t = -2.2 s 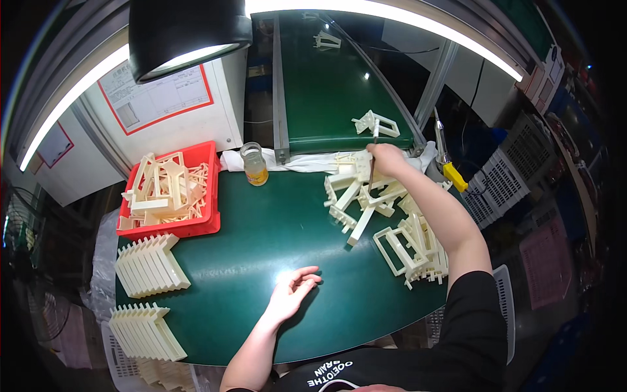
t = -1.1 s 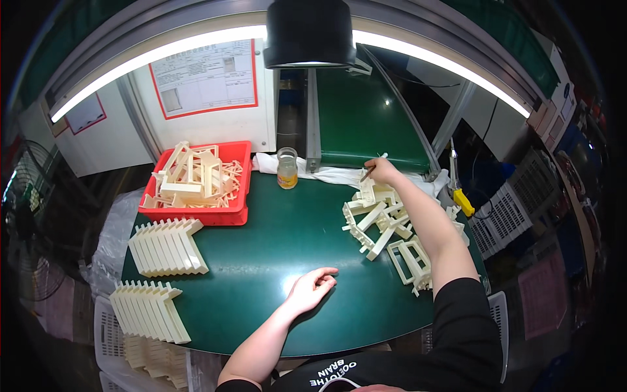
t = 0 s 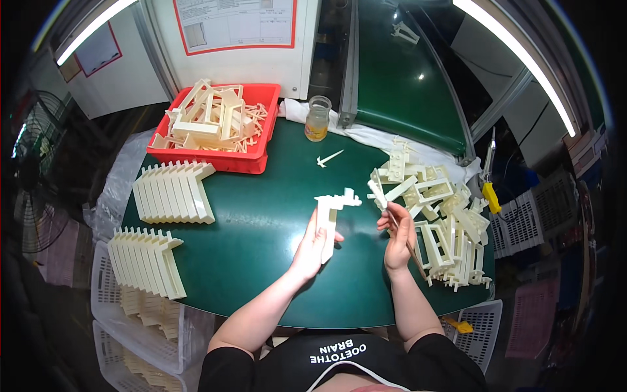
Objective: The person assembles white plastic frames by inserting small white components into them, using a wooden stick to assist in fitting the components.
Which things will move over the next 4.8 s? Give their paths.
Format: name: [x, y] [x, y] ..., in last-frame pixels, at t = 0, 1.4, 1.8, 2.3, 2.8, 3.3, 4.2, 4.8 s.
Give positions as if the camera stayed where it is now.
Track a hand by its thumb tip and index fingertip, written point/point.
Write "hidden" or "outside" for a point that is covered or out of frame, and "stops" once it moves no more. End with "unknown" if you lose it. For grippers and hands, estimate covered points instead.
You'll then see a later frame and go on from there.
wooden stick with white wrapped tip: [396, 225] [377, 248] [369, 247] [378, 248] [373, 255] [379, 238] [381, 231] [382, 225]
white plastic frame: [329, 220] [336, 235] [330, 229] [326, 224] [327, 230] [333, 244] [183, 169] [117, 262]
left hand: [324, 227]/[323, 211] [320, 225]/[335, 219] [315, 225]/[326, 222] [337, 239]/[321, 214] [339, 249]/[319, 221] [336, 253]/[336, 229] [178, 160]/[175, 145] [109, 253]/[110, 255]
right hand: [405, 218]/[388, 206] [357, 234]/[356, 237] [358, 233]/[354, 241] [378, 242]/[366, 239] [363, 245]/[355, 246] [373, 226]/[370, 226] [374, 221]/[370, 220] [378, 214]/[371, 213]

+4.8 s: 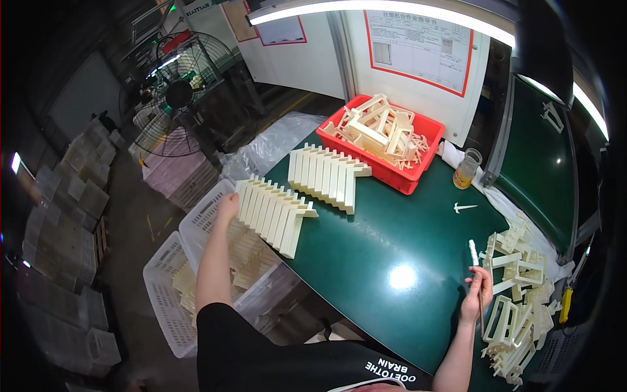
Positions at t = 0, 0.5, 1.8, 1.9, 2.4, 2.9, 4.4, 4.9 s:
wooden stick with white wrapped tip: [479, 286] [488, 287] [463, 297] [459, 300] [448, 301] [475, 294] [455, 310] [448, 306]
white plastic frame: [241, 201] [258, 208] [254, 203] stops
white plastic frame: [503, 261] [502, 266] [436, 268] [436, 270] [435, 268] [435, 264] [437, 265] [438, 255]
left hand: [238, 191]/[236, 193] [251, 206]/[247, 201] [438, 279]/[438, 265] [437, 284]/[436, 264] [434, 284]/[434, 266] [435, 282]/[434, 263] [426, 253]/[441, 258] [430, 259]/[436, 249]
right hand: [481, 275]/[476, 271] [487, 284]/[493, 278] [462, 292]/[461, 285] [457, 291]/[454, 288] [446, 289]/[444, 286] [472, 285]/[470, 285] [446, 289]/[439, 294] [445, 287]/[434, 295]

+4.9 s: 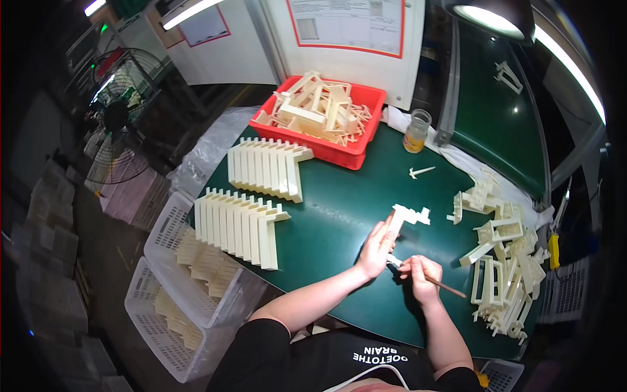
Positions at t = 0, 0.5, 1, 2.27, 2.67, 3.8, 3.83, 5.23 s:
wooden stick with white wrapped tip: [424, 276] [443, 247] [434, 249] [500, 184] [457, 252] [489, 250] [488, 251] [465, 211]
white plastic frame: [400, 227] [390, 204] [208, 150] [229, 160] stops
white plastic frame: [480, 192] [480, 192] [480, 192] [490, 178] [409, 229] [391, 219] [393, 220] [398, 225]
white plastic frame: [461, 205] [461, 205] [461, 205] [461, 205] [461, 205] [447, 228] [448, 224] [264, 129]
left hand: [392, 232]/[398, 220] [374, 207]/[383, 193] [208, 152]/[204, 153] [410, 250]/[415, 234] [409, 253]/[405, 220] [377, 206]/[399, 209] [378, 206]/[402, 208] [384, 207]/[410, 205]
right hand: [415, 257]/[406, 268] [459, 238]/[448, 249] [444, 236]/[434, 248] [491, 188]/[495, 174] [446, 226]/[444, 216] [473, 245]/[477, 239] [481, 246]/[486, 238] [483, 202]/[445, 191]

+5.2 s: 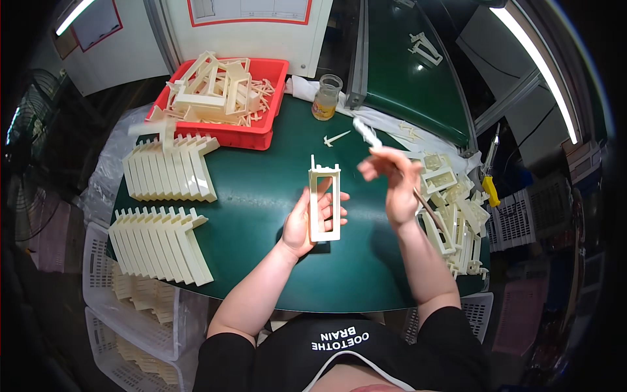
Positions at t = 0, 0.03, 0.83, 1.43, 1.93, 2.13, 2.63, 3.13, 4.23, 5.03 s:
wooden stick with white wrapped tip: [398, 174] [401, 183] [367, 214] [361, 214] [383, 208] [397, 213] [378, 237] [376, 248] [373, 232] [383, 233]
white plastic frame: [324, 202] [327, 203] [350, 241] [345, 242] [352, 234] [330, 214] [337, 220] [331, 218] stops
white plastic frame: [155, 131] [153, 140] [184, 88] [201, 66] [268, 83] stops
left hand: [304, 187]/[332, 178] [304, 187]/[332, 179] [166, 180]/[172, 165] [204, 59]/[178, 43] [337, 212]/[354, 220] [315, 200]/[337, 196] [317, 207]/[338, 199] [317, 205]/[338, 200] [316, 211]/[323, 198] [346, 230]/[323, 206]
right hand: [418, 163]/[370, 158] [420, 172]/[375, 165] [353, 216]/[352, 209] [347, 216]/[347, 210] [368, 215]/[373, 200] [400, 207]/[390, 189] [368, 224]/[363, 230] [351, 236]/[347, 249] [359, 217]/[352, 238] [379, 226]/[366, 227]

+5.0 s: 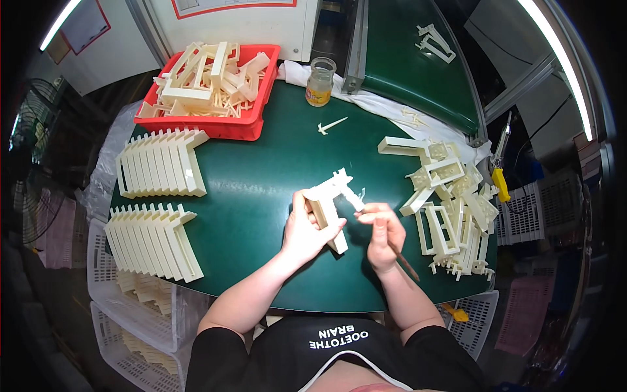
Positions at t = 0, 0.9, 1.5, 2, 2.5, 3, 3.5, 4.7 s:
wooden stick with white wrapped tip: [380, 231] [395, 228] [388, 209] [381, 208] [372, 209] [378, 207] [371, 204] [363, 209]
white plastic frame: [327, 209] [317, 214] [145, 137] [131, 164] [125, 168] stops
bunch of thin white plastic sprues: [411, 119] [411, 119] [411, 119] [411, 119] [411, 119] [411, 119] [411, 119] [361, 86]
left hand: [342, 225]/[318, 199] [334, 221]/[352, 206] [140, 136]/[137, 120] [128, 162]/[125, 167] [176, 136]/[172, 117] [320, 148]/[327, 143] [315, 107]/[328, 80] [357, 89]/[353, 85]
right hand: [375, 223]/[361, 223] [413, 221]/[389, 224] [387, 190]/[372, 203] [377, 190]/[365, 204] [364, 191]/[355, 201] [370, 190]/[361, 194] [362, 189]/[355, 191] [353, 193]/[348, 195]

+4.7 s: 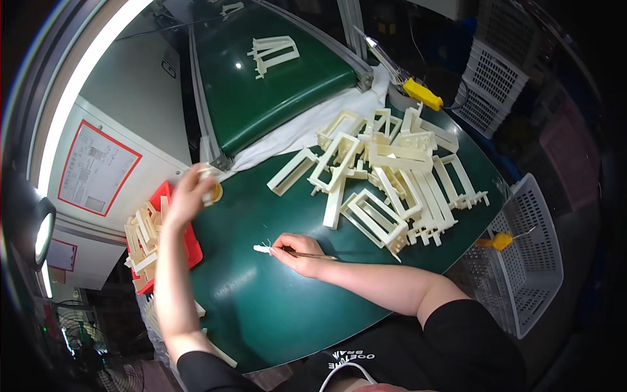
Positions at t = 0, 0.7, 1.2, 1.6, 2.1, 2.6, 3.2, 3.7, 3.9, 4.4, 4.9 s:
wooden stick with white wrapped tip: [295, 254] [294, 256] [299, 247] [304, 245] [302, 238] [292, 268] [299, 288] [299, 286] [296, 271] [298, 268] [286, 287]
white plastic frame: [335, 162] [330, 164] [260, 255] [279, 276] [264, 275] [270, 274] [266, 272] [271, 275] [275, 271] [253, 272] [263, 273]
left hand: [208, 178]/[208, 174] [323, 190]/[310, 155] [272, 256]/[247, 244] [270, 279]/[251, 255] [245, 272]/[258, 252] [248, 271]/[260, 251] [247, 270]/[259, 251] [248, 270]/[264, 253] [254, 269]/[273, 258] [238, 275]/[236, 258] [272, 276]/[246, 261]
right hand: [272, 253]/[274, 254] [272, 256]/[271, 255] [279, 238]/[268, 244] [282, 250]/[273, 233] [297, 229]/[283, 222] [279, 271]/[278, 269] [274, 295]/[276, 293] [274, 296]/[277, 294] [274, 273]/[272, 270] [282, 278]/[284, 286] [276, 287]/[273, 282]

